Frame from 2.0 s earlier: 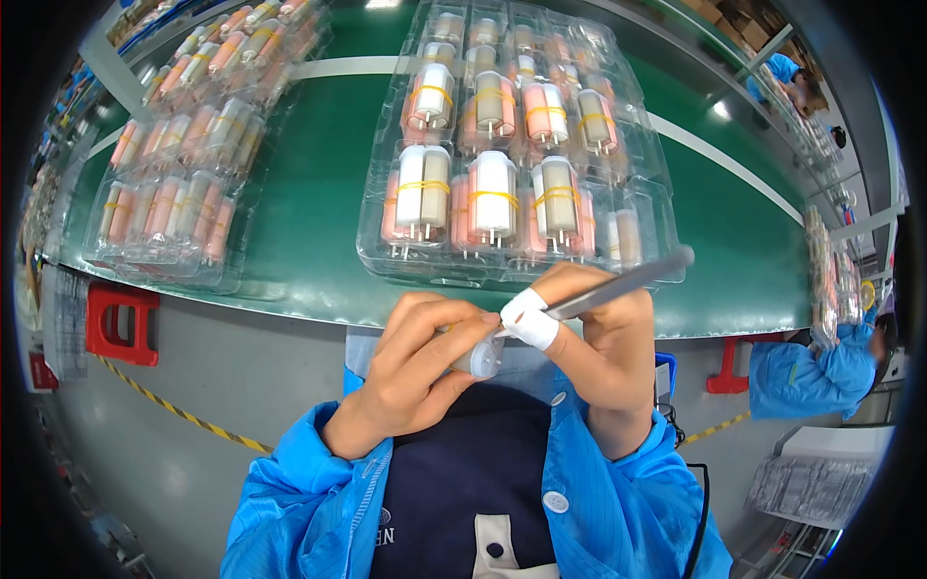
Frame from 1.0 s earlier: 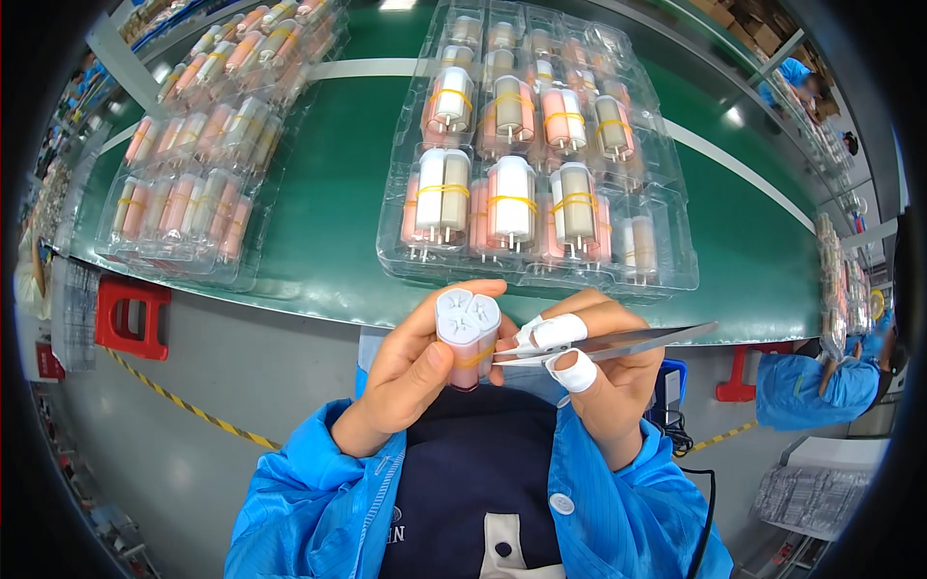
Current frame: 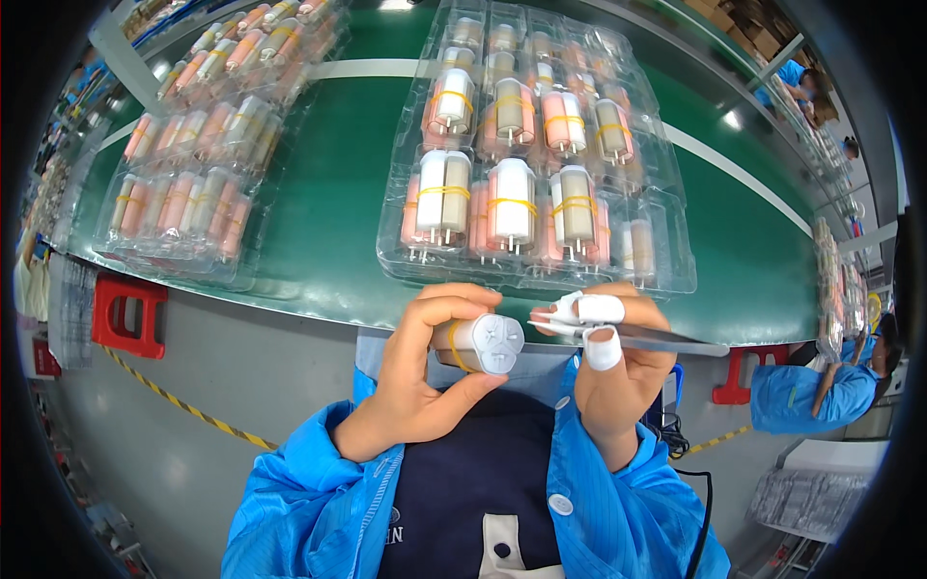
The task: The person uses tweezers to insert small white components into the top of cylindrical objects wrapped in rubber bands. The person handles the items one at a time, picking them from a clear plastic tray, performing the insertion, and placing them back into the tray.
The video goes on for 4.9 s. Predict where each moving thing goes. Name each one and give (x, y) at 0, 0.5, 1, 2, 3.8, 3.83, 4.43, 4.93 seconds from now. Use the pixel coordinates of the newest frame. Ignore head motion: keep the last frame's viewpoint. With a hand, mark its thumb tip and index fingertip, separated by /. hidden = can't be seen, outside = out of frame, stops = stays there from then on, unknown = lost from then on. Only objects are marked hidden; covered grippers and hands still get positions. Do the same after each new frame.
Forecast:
metal tweezers: (630, 337) (605, 350) (603, 350) (600, 350) (610, 340) (609, 340) (607, 343) (764, 334)
rubber-banded bundle of cylinders: (478, 343) (473, 341) (472, 341) (475, 337) (466, 353) (466, 353) (459, 359) (396, 329)
left hand: (497, 370)/(480, 307) (493, 360)/(467, 317) (488, 355)/(467, 317) (485, 355)/(481, 308) (424, 346)/(511, 324) (422, 346)/(511, 324) (408, 322)/(513, 327) (385, 382)/(419, 273)
right hand: (575, 336)/(581, 306) (536, 353)/(541, 320) unknown

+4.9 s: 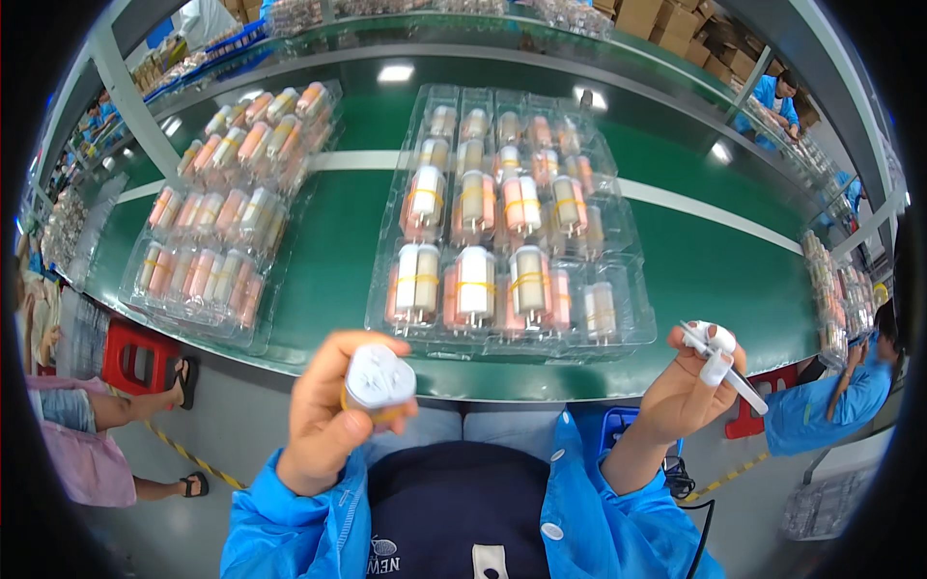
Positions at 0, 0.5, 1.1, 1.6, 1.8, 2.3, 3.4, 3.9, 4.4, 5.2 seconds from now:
metal tweezers: (724, 369) (711, 349) (712, 345) (712, 342) (708, 336) (715, 339) (695, 389) (561, 413) (558, 409) (559, 405)
rubber-banded bundle of cylinders: (377, 385) hidden hidden (577, 291) stops
rubber-banded bundle of cylinders: (165, 207) (165, 207) (165, 207) (165, 207) (171, 205) (183, 200) (448, 402) (456, 407) stops
left hand: (360, 418)/(394, 343) (599, 309)/(613, 243) (644, 322)/(629, 250) (407, 319)/(404, 242) (184, 211)/(169, 186) (185, 197)/(168, 200) (461, 434)/(465, 366) (473, 433)/(474, 368) unknown
right hand: (722, 360)/(721, 331) (706, 331)/(700, 320) (707, 330)/(699, 315) (706, 329)/(701, 313) (701, 324)/(696, 309) (706, 323)/(698, 311) (689, 394)/(678, 357) (496, 422)/(502, 396) (495, 415)/(497, 391) (502, 411)/(505, 393)

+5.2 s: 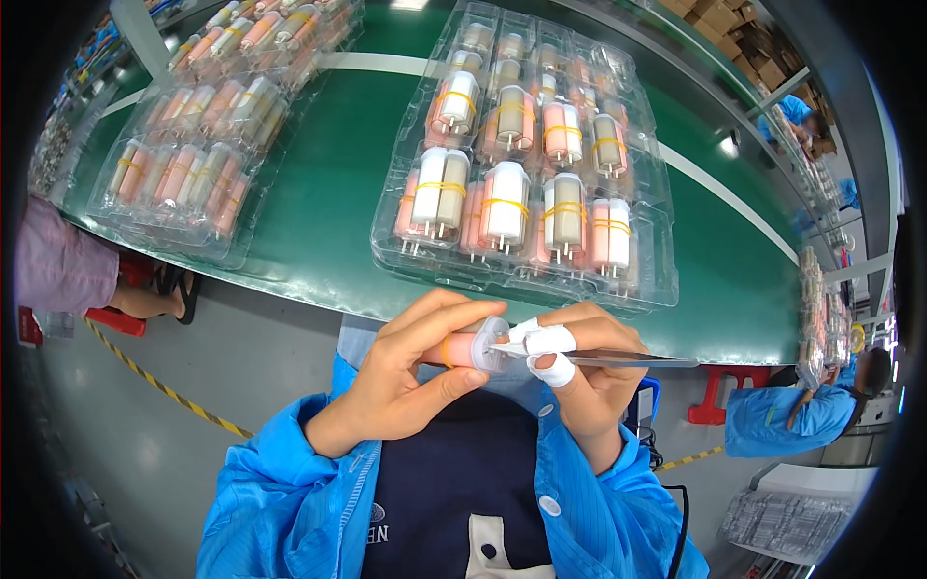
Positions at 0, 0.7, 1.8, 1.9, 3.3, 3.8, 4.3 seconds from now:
metal tweezers: (594, 358) (585, 323) (591, 350) (591, 350) (593, 349) (593, 350) (594, 335)
right hand: (527, 357)/(535, 336) (519, 346)/(510, 328) (521, 345)/(520, 328) (520, 345)/(518, 329) (526, 348)/(535, 321) (526, 347)/(533, 326) (522, 337)/(522, 320)

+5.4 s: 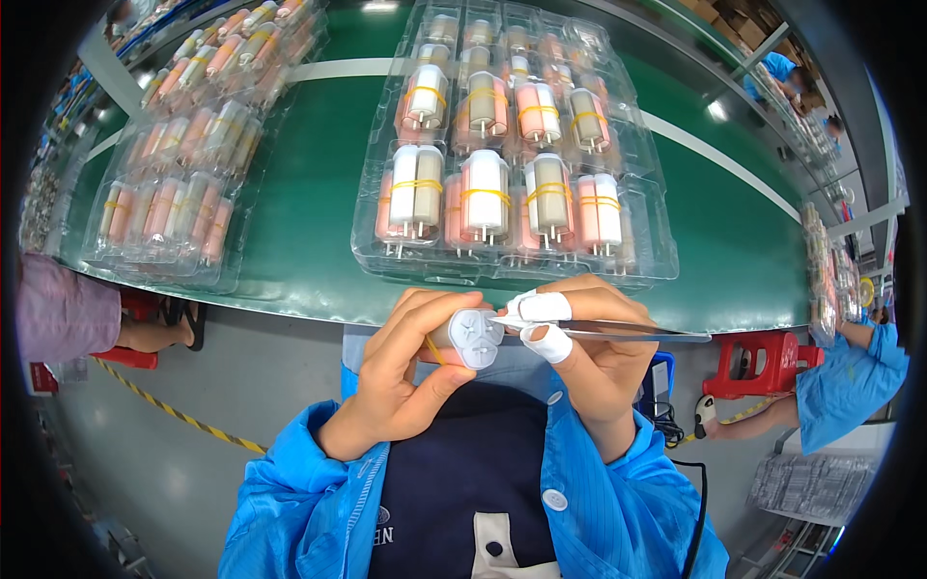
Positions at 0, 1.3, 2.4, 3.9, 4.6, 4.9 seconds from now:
metal tweezers: (601, 330) (643, 303) (592, 337) (596, 311) (597, 334) (598, 335)
left hand: (475, 373)/(468, 293) (477, 391)/(466, 315) (472, 352)/(463, 314) (475, 370)/(475, 316) (476, 371)/(463, 311) (476, 373)/(466, 311)
right hand: (532, 334)/(534, 305) (587, 323)/(578, 299) (520, 344)/(525, 312) (539, 327)/(533, 309) (530, 340)/(532, 315) (528, 340)/(531, 318)

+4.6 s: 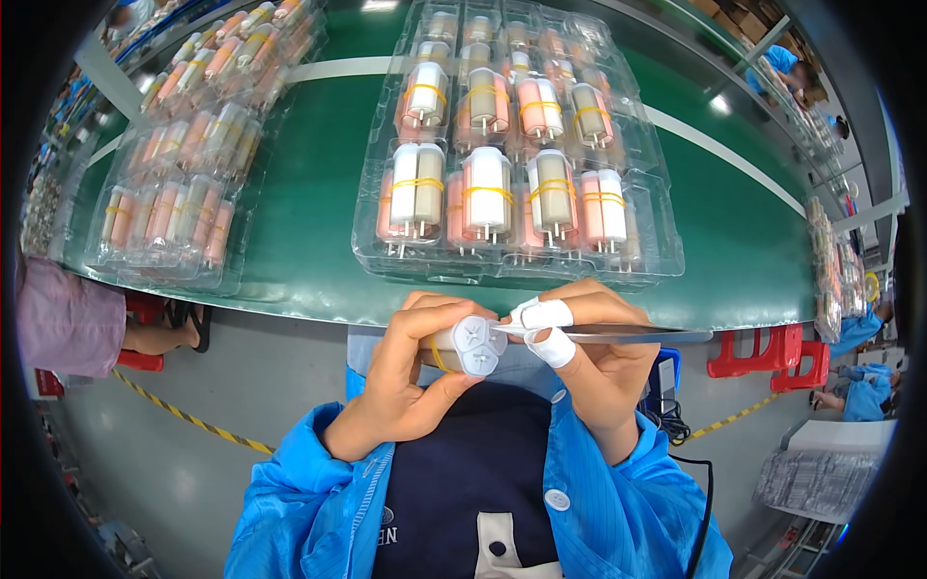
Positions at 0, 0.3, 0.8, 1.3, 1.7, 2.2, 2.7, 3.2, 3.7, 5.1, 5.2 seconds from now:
metal tweezers: (601, 333) (602, 334) (611, 335) (606, 339) (606, 335) (605, 335) (607, 334) (606, 352) (654, 352) (791, 224) (782, 219)
rubber-banded bundle of cylinders: (465, 346) (463, 345) (467, 352) (465, 349) (464, 349) (465, 348) (466, 351) (465, 349) (470, 412) (404, 92) (491, 52)
left hand: (479, 371)/(465, 311) (479, 373)/(468, 312) (483, 373)/(469, 315) (477, 372)/(466, 316) (479, 369)/(463, 312) (479, 367)/(464, 311) (480, 368)/(466, 314) (471, 363)/(470, 316) (480, 435)/(468, 336) (413, 102)/(415, 37) (541, 113)/(494, 0)
right hand: (533, 340)/(535, 315) (532, 340)/(534, 318) (541, 343)/(546, 316) (534, 343)/(536, 318) (533, 343)/(536, 318) (535, 341)/(542, 314) (536, 339)/(541, 317) (530, 345)/(529, 328) (597, 373)/(585, 346) (779, 209)/(770, 186) (772, 201)/(763, 182)

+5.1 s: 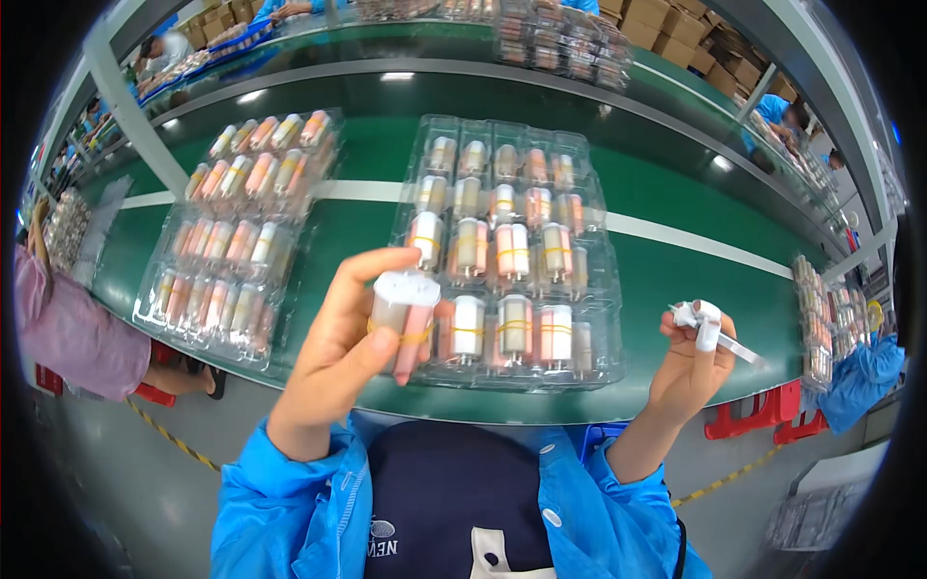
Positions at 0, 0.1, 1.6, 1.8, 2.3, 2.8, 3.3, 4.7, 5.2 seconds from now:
metal tweezers: (718, 336) (721, 325) (668, 304) (672, 306) (676, 321) (665, 307) (670, 311) (662, 333) (549, 383)
rubber-banded bundle of cylinders: (401, 321) (449, 288) (595, 258) stops
rubber-banded bundle of cylinders: (162, 297) (162, 297) (162, 297) (162, 297) (162, 297) (162, 297) (162, 297) (318, 347) (446, 380)
left hand: (404, 342)/(410, 245) (472, 330)/(462, 214) outside/(128, 125) (344, 515)/(196, 128) (369, 425)/(224, 108) (386, 338)/(353, 281) (426, 360)/(405, 311) (312, 369)/(283, 323) (448, 403)/(456, 348)
right hand: (707, 325)/(703, 305) (712, 310)/(706, 294) (655, 293)/(649, 287) (655, 295)/(651, 288) (660, 299)/(659, 297) (651, 300)/(646, 292) (662, 307)/(654, 292) (656, 337)/(650, 306) (492, 399)/(500, 365)

